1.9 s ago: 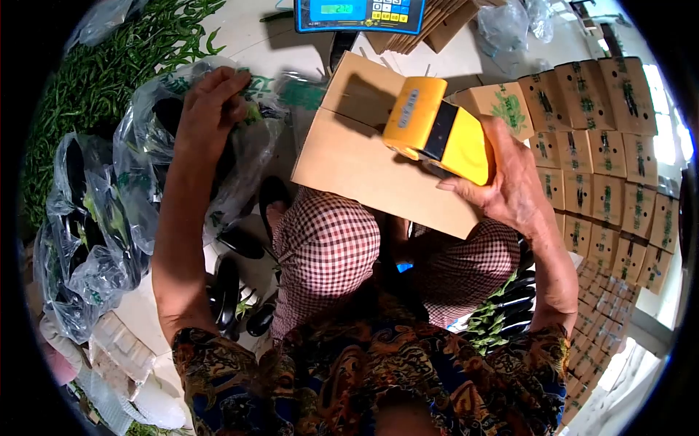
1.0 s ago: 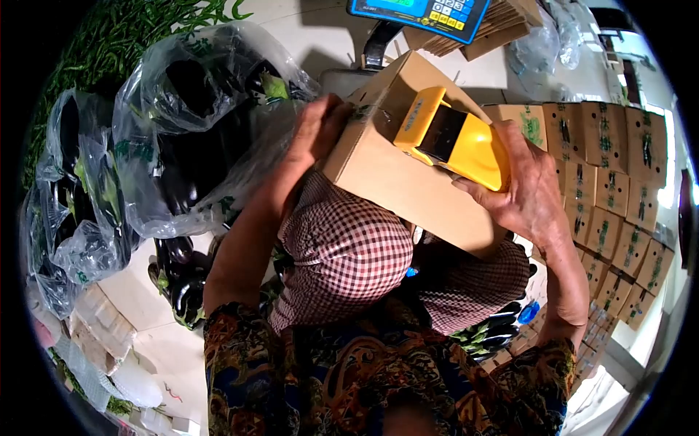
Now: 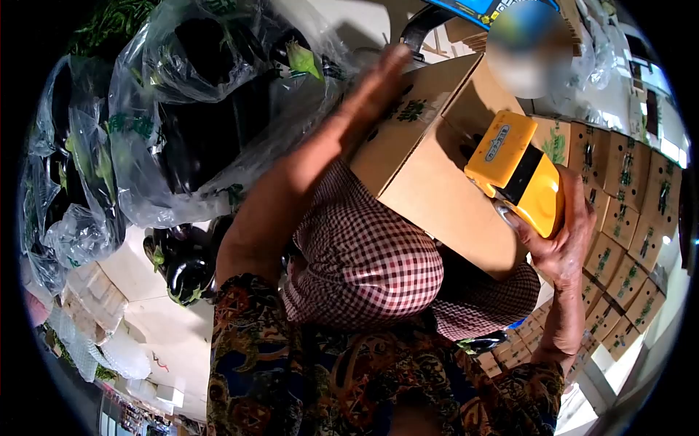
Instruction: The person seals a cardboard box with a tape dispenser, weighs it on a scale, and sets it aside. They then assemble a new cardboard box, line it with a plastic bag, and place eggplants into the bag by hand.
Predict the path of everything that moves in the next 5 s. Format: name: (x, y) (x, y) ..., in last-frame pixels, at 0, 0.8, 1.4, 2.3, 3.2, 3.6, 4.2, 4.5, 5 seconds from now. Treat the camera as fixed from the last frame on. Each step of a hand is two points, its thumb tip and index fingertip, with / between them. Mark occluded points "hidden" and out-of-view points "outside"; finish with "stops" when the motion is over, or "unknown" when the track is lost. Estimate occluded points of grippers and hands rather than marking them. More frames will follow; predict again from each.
open cardboard box: (437, 163) (418, 151) (391, 120) (370, 110) (352, 108) (348, 104) (325, 94) (376, 106) (406, 102)
yellow tape dispenser: (517, 172) (538, 199) (541, 252) (501, 245) (481, 224) stops
left hand: (404, 61)/(412, 69) (483, 100)/(505, 59) (505, 85)/(486, 46) (507, 88)/(496, 51) (524, 99)/(500, 57) (532, 106)/(505, 66) (460, 21)/(423, 10) (387, 12)/(387, 30) (519, 146)/(472, 100)
right hand: (514, 213)/(548, 166) (541, 239)/(565, 205) (536, 271)/(555, 252) (496, 259)/(511, 250) (484, 223)/(478, 225) (531, 209)/(523, 194) (501, 170)/(481, 161) (575, 213)/(571, 191) (438, 307)/(443, 295)

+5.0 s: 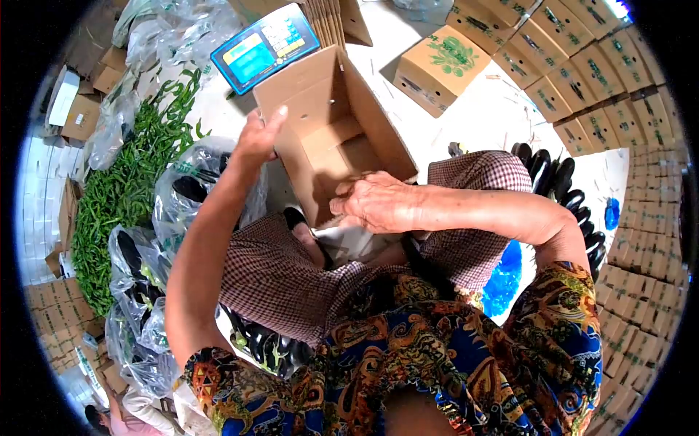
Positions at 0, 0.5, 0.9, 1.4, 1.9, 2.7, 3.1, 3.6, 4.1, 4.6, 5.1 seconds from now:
open cardboard box: (333, 136) (347, 151) (346, 169) (332, 171) (333, 152) (354, 148) (354, 148) (354, 148) (354, 148) (354, 148) (356, 131)
left hand: (280, 107)/(272, 114) (273, 138)/(278, 132) (283, 155)/(285, 156) (288, 167)/(290, 163) (257, 120)/(239, 106) (412, 57)/(416, 36) outside outside (475, 32)/(472, 23) (289, 111)/(269, 91) (303, 140)/(294, 114)
right hand: (350, 224)/(345, 212) (375, 96)/(388, 108) (386, 109)/(378, 117) (392, 126)/(397, 121) (389, 151)/(386, 134) (460, 126)/(461, 126) (449, 191)/(452, 192) (448, 196)/(450, 197) (450, 196)/(451, 197) (479, 118)/(475, 117) (380, 126)/(394, 122)

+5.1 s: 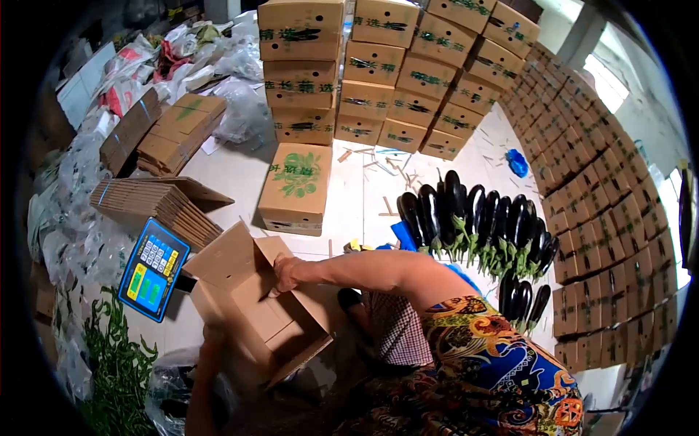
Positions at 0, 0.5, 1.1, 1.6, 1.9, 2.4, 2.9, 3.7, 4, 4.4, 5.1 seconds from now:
open cardboard box: (260, 305) (270, 330) (297, 322) stops
blue plastic bag: hidden hidden (437, 300) (435, 300) (437, 300) (437, 301) (442, 309) (350, 319) (314, 323) (242, 333) (254, 368)
left hand: (227, 338)/(207, 319) (247, 358)/(235, 339) (231, 363)/(223, 354) (283, 348)/(268, 334) (298, 346)/(288, 329) (323, 349)/(317, 332) (360, 355)/(351, 335) (270, 335)/(268, 312) (219, 325)/(219, 319) (139, 326)/(139, 313) (289, 349)/(279, 328)
right hand: (274, 293)/(282, 278) (278, 303)/(287, 302) (432, 292)/(441, 288) (429, 323)/(435, 316) (437, 319)/(441, 312) (437, 317)/(438, 313) (443, 318)/(442, 315) (412, 221)/(400, 222) (365, 235)/(362, 240) (317, 316)/(295, 294) (296, 310)/(286, 323)

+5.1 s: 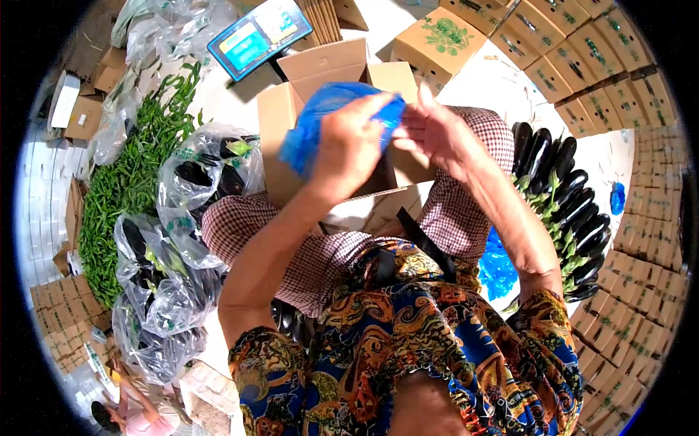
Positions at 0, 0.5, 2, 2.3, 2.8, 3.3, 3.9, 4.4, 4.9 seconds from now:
blue plastic bag: (328, 122) (400, 146) (380, 159) (333, 141) (352, 121) (350, 144) (327, 184) (320, 161) (325, 138)
left hand: (380, 124)/(385, 100) (417, 205)/(418, 179) (308, 119)/(311, 116) (276, 130)/(278, 112) (308, 133)/(311, 120) (296, 140)/(297, 133) (219, 179)/(223, 174) (228, 110)/(235, 96) (246, 70)/(254, 66)
right hand: (419, 88)/(391, 106) (435, 90)/(416, 100) (480, 57)/(477, 64) (481, 61)/(471, 55) (481, 88)/(479, 71) (421, 186)/(416, 179) (411, 217)/(408, 214) (411, 187)/(411, 183) (378, 113)/(364, 74)

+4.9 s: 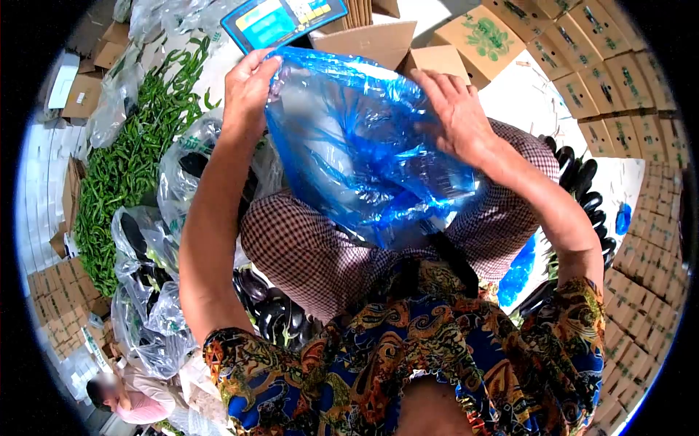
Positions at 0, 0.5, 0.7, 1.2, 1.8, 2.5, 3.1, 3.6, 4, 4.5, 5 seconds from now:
blue plastic bag: (369, 147) (369, 121) (377, 117) (380, 112) (382, 124) (381, 145) (386, 140) (380, 148) (378, 143) (376, 145) (389, 136)
left hand: (277, 54)/(285, 50) (257, 55)/(267, 61) (261, 49)/(271, 51) (271, 46)/(276, 43) (280, 64)/(299, 66) unknown
right hand: (427, 123)/(419, 78) (466, 46)/(452, 52) (483, 43)/(462, 38) (455, 0)/outside (457, 30)/(446, 31) (475, 62)/(467, 66) (488, 134)/(488, 123) (452, 131)/(452, 123) (453, 124)/(444, 115) (426, 148)/(426, 148) (386, 146)/(382, 144)

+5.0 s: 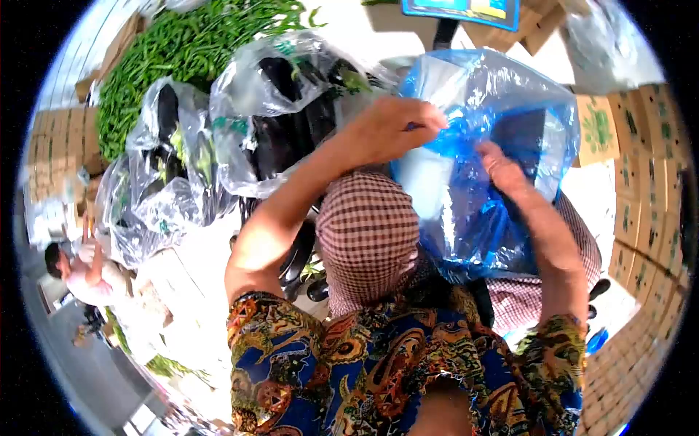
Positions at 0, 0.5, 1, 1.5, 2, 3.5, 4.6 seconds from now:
blue plastic bag: (486, 163) (498, 157) (486, 160) (489, 160) (512, 174) stops
large purple eggplant: hidden (269, 140) (267, 146) (200, 117) (444, 256) (511, 189) (495, 175)
left hand: (428, 134)/(433, 122) (286, 130)/(253, 119) (259, 133)/(263, 130) (146, 133)/(207, 75) (430, 265)/(447, 189) (516, 163)/(495, 133) (499, 168)/(496, 150)
right hand: (481, 171)/(476, 165) (483, 176)/(478, 170) (469, 191)/(466, 173) (500, 203)/(504, 194) (527, 254)/(509, 186) (523, 268)/(533, 232) (534, 166)/(531, 140)

